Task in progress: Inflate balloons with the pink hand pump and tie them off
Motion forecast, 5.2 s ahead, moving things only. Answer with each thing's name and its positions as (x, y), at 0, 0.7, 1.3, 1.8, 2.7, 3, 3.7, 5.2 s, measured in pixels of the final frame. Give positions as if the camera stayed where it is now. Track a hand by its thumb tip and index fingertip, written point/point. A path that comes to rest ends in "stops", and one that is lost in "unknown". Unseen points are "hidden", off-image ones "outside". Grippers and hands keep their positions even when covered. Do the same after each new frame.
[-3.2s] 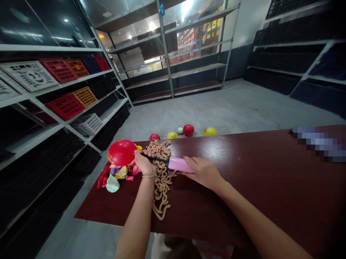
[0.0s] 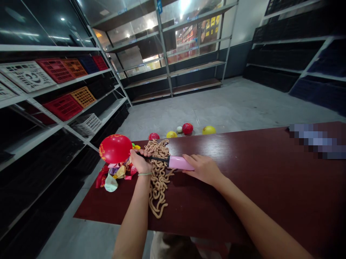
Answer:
red balloon with gold print: (116, 149) (122, 151) (131, 144) (115, 155) (121, 150) (115, 149) (122, 143) (127, 144)
pink hand pump: (178, 163) (178, 162) (179, 162) (182, 156) (177, 159) (179, 157) (175, 160) (175, 161)
left hand: (133, 148)/(137, 151) (139, 148)/(141, 152) (150, 149)/(154, 153) (137, 151)/(140, 154) (146, 150)/(147, 153) (140, 148)/(142, 152) (144, 147)/(146, 151) (147, 147)/(151, 151)
right hand: (184, 170)/(183, 157) (184, 169)/(184, 156) (183, 170)/(185, 158) (192, 160)/(190, 151) (187, 164)/(185, 152) (190, 162)/(188, 152) (184, 166)/(183, 154) (183, 169)/(182, 156)

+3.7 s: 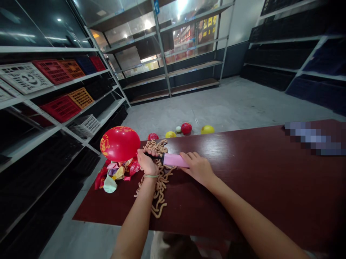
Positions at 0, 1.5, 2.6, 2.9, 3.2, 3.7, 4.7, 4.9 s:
red balloon with gold print: (120, 144) (125, 145) (107, 157) (113, 153) (115, 150) (111, 157) (119, 144) (113, 151)
pink hand pump: (173, 160) (174, 161) (182, 155) (175, 160) (176, 158) (175, 160) (173, 161) (175, 158)
left hand: (142, 148)/(144, 151) (145, 148)/(149, 152) (134, 150)/(138, 152) (141, 151)/(144, 153) (141, 150)/(145, 152) (141, 152)/(142, 154) (145, 149)/(149, 153) (138, 149)/(143, 152)
right hand: (182, 166)/(182, 154) (181, 169)/(180, 155) (195, 159)/(190, 149) (187, 164)/(184, 153) (189, 163)/(184, 152) (185, 165)/(182, 153) (181, 167)/(180, 154) (185, 163)/(183, 151)

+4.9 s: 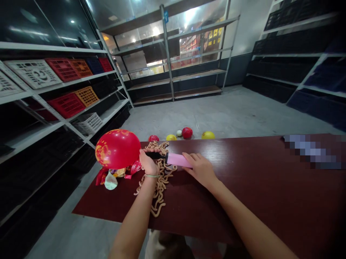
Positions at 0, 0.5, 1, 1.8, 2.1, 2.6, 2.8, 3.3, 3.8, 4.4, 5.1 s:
red balloon with gold print: (118, 149) (99, 152) (149, 125) (179, 136) (184, 138) (191, 140) (192, 140) (201, 141) (203, 141) (189, 140) (188, 141)
pink hand pump: (176, 160) (186, 160) (187, 167) (199, 173) stops
short beige rope piece: hidden hidden hidden hidden hidden hidden hidden hidden hidden (174, 170) (169, 162)
left hand: (141, 148)/(145, 151) (129, 148)/(134, 151) (158, 145)/(159, 153) (179, 158)/(176, 164) (185, 163)/(182, 168) (188, 164)/(182, 167) (188, 164)/(183, 166) (183, 156)/(183, 166) (185, 158)/(184, 161) (170, 151)/(170, 152) (169, 150)/(170, 150)
right hand: (185, 166)/(184, 154) (194, 164)/(191, 153) (195, 172)/(190, 161) (198, 158)/(191, 145) (189, 163)/(177, 154) (190, 161)/(178, 153) (189, 160)/(179, 153) (191, 156)/(186, 153) (193, 157)/(185, 153) (178, 168)/(180, 169) (174, 156)/(177, 160)

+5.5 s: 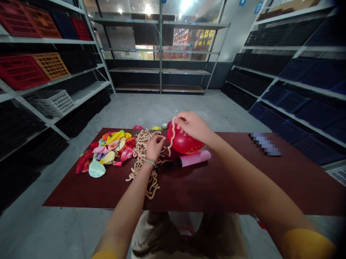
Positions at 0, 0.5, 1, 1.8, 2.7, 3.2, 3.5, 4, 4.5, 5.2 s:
red balloon with gold print: (185, 137) (186, 136) (184, 132) (164, 118) (167, 123) (171, 128) (174, 128) (172, 128) (173, 127) (170, 125)
short beige rope piece: (173, 135) (163, 120) (170, 135) (169, 139) (174, 137) (177, 139) (179, 141) (177, 146) (170, 141) (169, 138)
left hand: (165, 138)/(165, 139) (167, 139)/(168, 139) (164, 136)/(164, 137) (166, 140)/(166, 140) (166, 140)/(168, 138) (175, 145)/(177, 146) (176, 144)/(175, 148) (178, 150)/(175, 152) (167, 137)/(169, 146) (168, 137)/(168, 141)
right hand: (177, 119)/(176, 126) (168, 110)/(168, 115) (177, 138)/(175, 141) (168, 138)/(164, 138) (181, 133)/(178, 137) (181, 132)/(178, 133) (182, 131)/(185, 128) (176, 136)/(176, 135) (176, 136)/(175, 138) (177, 137)/(174, 138)

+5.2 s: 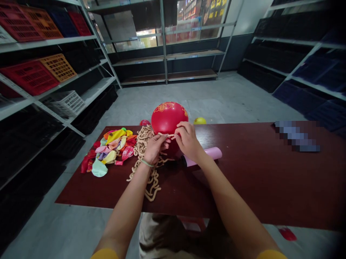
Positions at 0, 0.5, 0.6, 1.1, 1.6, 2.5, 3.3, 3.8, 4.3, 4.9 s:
short beige rope piece: (169, 135) (168, 136) (167, 136) (163, 135) (163, 135) (167, 137) (166, 136) (166, 135) (165, 135) (203, 49)
left hand: (168, 134)/(169, 138) (175, 139)/(172, 140) (176, 139)/(172, 141) (169, 137)/(166, 139) (168, 137)/(165, 136) (168, 137)/(168, 136) (166, 135)/(166, 135) (162, 134)/(162, 136) (162, 133)/(162, 134) (166, 134)/(167, 130)
right hand: (177, 134)/(174, 135) (177, 135)/(171, 134) (177, 135)/(171, 135) (173, 139)/(170, 140) (172, 135)/(169, 134) (176, 136)/(175, 138) (172, 137)/(173, 138) (177, 135)/(176, 138) (175, 135)/(174, 138) (184, 130)/(181, 122)

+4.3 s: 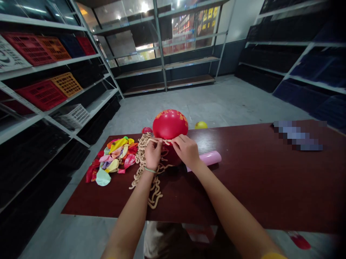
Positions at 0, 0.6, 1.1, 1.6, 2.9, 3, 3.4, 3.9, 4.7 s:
pink hand pump: (203, 160) (203, 160) (203, 160) (203, 160) (195, 165) (195, 165) (196, 154) (187, 152) (186, 153)
short beige rope piece: (164, 142) (193, 63) (193, 63) hidden hidden hidden hidden hidden hidden
uninflated pink-red balloon: (130, 160) (130, 160) (130, 160) (130, 160) (147, 137) (150, 137) (145, 138) (143, 138) (149, 140)
left hand: (162, 140)/(162, 141) (165, 141)/(166, 137) (158, 139)/(161, 136) (123, 172)/(124, 168) (149, 139)/(149, 134) (149, 139)/(148, 133) (142, 137)/(146, 136) (144, 137)/(144, 132) (158, 138)/(155, 134)
right hand: (174, 141)/(173, 144) (183, 136)/(179, 128) (172, 143)/(169, 143) (151, 172)/(148, 174) (188, 163)/(185, 155) (191, 170)/(185, 157) (195, 162)/(191, 155) (185, 159)/(181, 144) (183, 159)/(182, 143)

